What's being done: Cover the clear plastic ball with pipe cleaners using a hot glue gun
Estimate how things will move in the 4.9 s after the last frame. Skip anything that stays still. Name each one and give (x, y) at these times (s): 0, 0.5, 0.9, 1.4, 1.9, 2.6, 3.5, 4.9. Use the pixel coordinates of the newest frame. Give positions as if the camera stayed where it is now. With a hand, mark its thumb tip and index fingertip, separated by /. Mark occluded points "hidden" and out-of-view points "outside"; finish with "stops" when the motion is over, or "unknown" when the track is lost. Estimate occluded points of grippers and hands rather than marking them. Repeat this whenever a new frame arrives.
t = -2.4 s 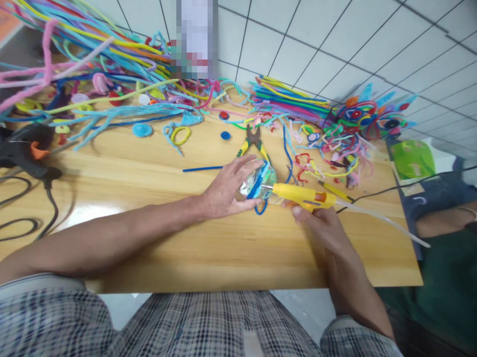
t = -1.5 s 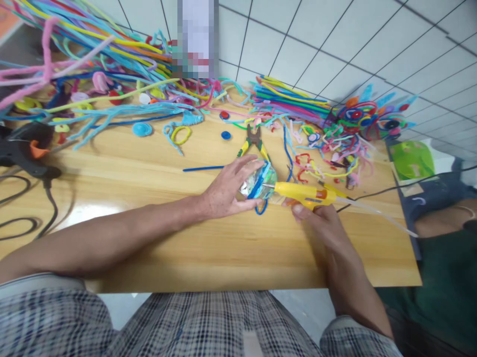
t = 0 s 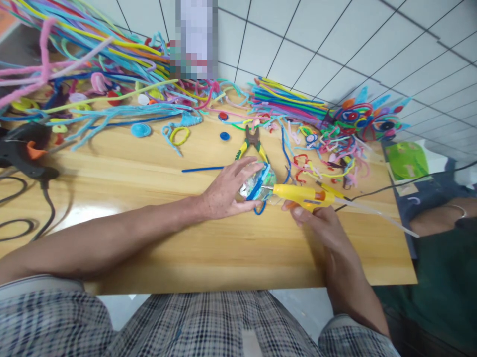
yellow hot glue gun: (306, 196) (306, 195) (306, 195) (307, 195) (307, 195) (307, 195) (309, 196) (385, 205)
right hand: (290, 205)/(285, 207) (286, 205)/(285, 206) (288, 204)/(286, 207) (292, 204)/(286, 207) (291, 205)/(286, 207) (287, 205)/(287, 207) (290, 204)/(287, 207) (360, 216)/(375, 216)

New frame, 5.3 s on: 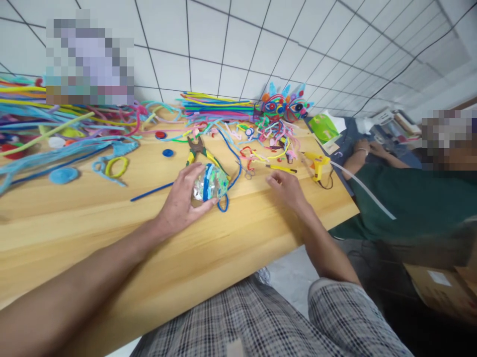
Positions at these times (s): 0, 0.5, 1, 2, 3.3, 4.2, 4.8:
long dark blue pipe cleaner: (233, 152) (233, 152) (227, 156) (215, 125) (213, 132) (203, 120) (197, 129)
left hand: (215, 199)/(207, 166) (216, 199)/(206, 166) (217, 201)/(206, 166) (206, 195)/(208, 181) (215, 200)/(197, 172) (226, 200)/(210, 164) (221, 204)/(205, 162)
right hand: (266, 178)/(269, 184) (246, 182)/(244, 179) (239, 182)/(238, 182) (207, 184)/(212, 183) (214, 175)/(223, 171) (208, 170)/(214, 167) (208, 177)/(213, 175)

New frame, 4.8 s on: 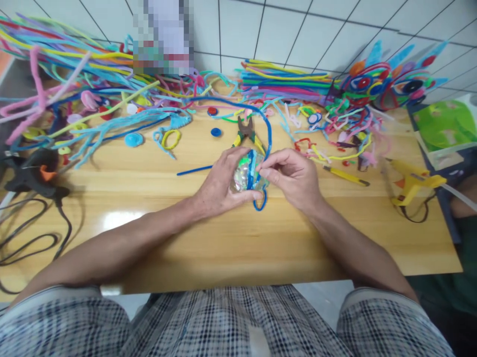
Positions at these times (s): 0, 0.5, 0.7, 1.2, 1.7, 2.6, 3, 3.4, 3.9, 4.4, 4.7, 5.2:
long dark blue pipe cleaner: (253, 108) (261, 103) (268, 114) (283, 121) (281, 122) (269, 124) (262, 118) (263, 121) (260, 125) stops
left hand: (260, 203)/(253, 150) (257, 191)/(255, 151) (257, 189)/(256, 151) (258, 186)/(257, 154) (258, 188)/(256, 157) (253, 181)/(246, 151) (247, 172)/(243, 146) (249, 173)/(240, 147) (249, 178)/(242, 149) (249, 184)/(244, 151) stops
right hand: (255, 172)/(260, 169) (252, 171)/(257, 170) (254, 168)/(257, 168) (255, 168)/(258, 165) (255, 169)/(257, 164) (249, 188)/(248, 157) (249, 191)/(244, 152) (246, 192)/(252, 146) (244, 193)/(244, 153) stops

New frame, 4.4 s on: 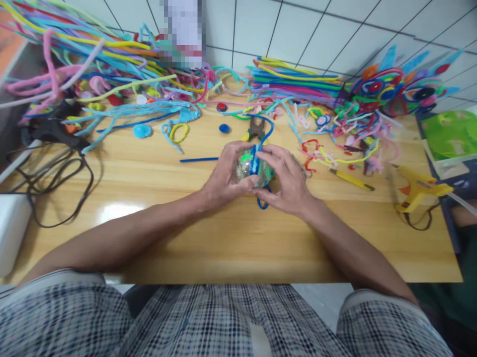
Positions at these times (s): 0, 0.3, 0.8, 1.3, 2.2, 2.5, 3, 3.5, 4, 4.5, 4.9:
clear plastic ball with blue bands: (253, 167) (253, 167) (253, 168) (254, 170) (256, 171) (257, 172) (257, 172) (256, 172) (257, 179) stops
long dark blue pipe cleaner: (271, 123) (272, 125) (273, 124) (267, 125) (252, 135) (252, 135) (253, 137) (253, 146) (259, 140) (284, 133) (295, 138)
left hand: (257, 181)/(253, 148) (256, 178)/(253, 147) (258, 180)/(253, 148) (259, 183)/(255, 149) (259, 182)/(259, 151) (261, 186)/(261, 153) (258, 175)/(257, 150) (260, 185)/(259, 151) (260, 195)/(262, 160) stops
right hand: (249, 193)/(252, 153) (249, 191)/(251, 153) (248, 193)/(252, 152) (248, 194)/(252, 154) (252, 195)/(252, 149) (253, 196)/(255, 149) (252, 194)/(258, 149) (254, 195)/(254, 151) (267, 166)/(255, 149) (268, 172)/(269, 155) (264, 170)/(271, 153)

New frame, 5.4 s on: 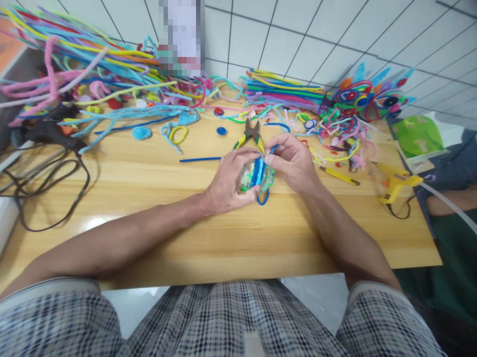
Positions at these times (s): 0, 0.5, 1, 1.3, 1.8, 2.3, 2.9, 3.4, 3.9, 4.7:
long dark blue pipe cleaner: (279, 145) (274, 149) (271, 152) (270, 153) (276, 153) (281, 150) (287, 151) (291, 137) (288, 139) (276, 154)
right hand: (262, 161)/(265, 149) (260, 160)/(265, 150) (260, 161)/(263, 149) (260, 163)/(263, 149) (265, 165)/(267, 153) (267, 162)/(270, 152) (265, 170)/(273, 163) (265, 168)/(268, 162) (262, 168)/(268, 163) (257, 164)/(264, 157)

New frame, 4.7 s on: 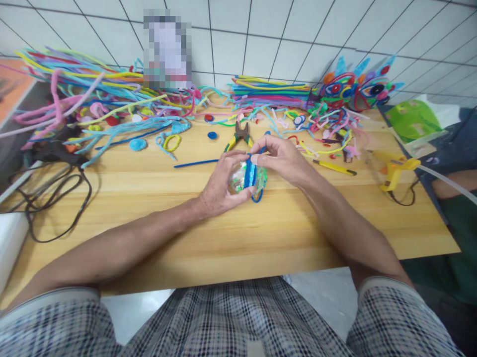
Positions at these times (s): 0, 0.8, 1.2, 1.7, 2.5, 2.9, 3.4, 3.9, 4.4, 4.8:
clear plastic ball with blue bands: (248, 178) (248, 177) (248, 178) (248, 179) (249, 178) (250, 178) (252, 179) (250, 174) (248, 169) (227, 134)
long dark blue pipe cleaner: (262, 150) (262, 150) (261, 151) (256, 155) (256, 156) (253, 161) (254, 162) (253, 162) (252, 156) (221, 123)
left hand: (255, 191)/(251, 158) (254, 186)/(247, 162) (256, 191)/(252, 161) (253, 182)/(249, 164) (255, 180)/(250, 158) (255, 184)/(249, 156) (255, 184)/(251, 158) (258, 186)/(253, 151) (255, 182)/(252, 151) (231, 142)/(217, 111)
right hand: (244, 161)/(252, 154) (245, 160)/(249, 154) (244, 163)/(249, 154) (243, 163)/(246, 155) (243, 164)/(245, 155) (243, 160)/(248, 154) (242, 162)/(246, 156) (243, 162)/(247, 152) (242, 158)/(247, 149) (262, 148)/(264, 142)

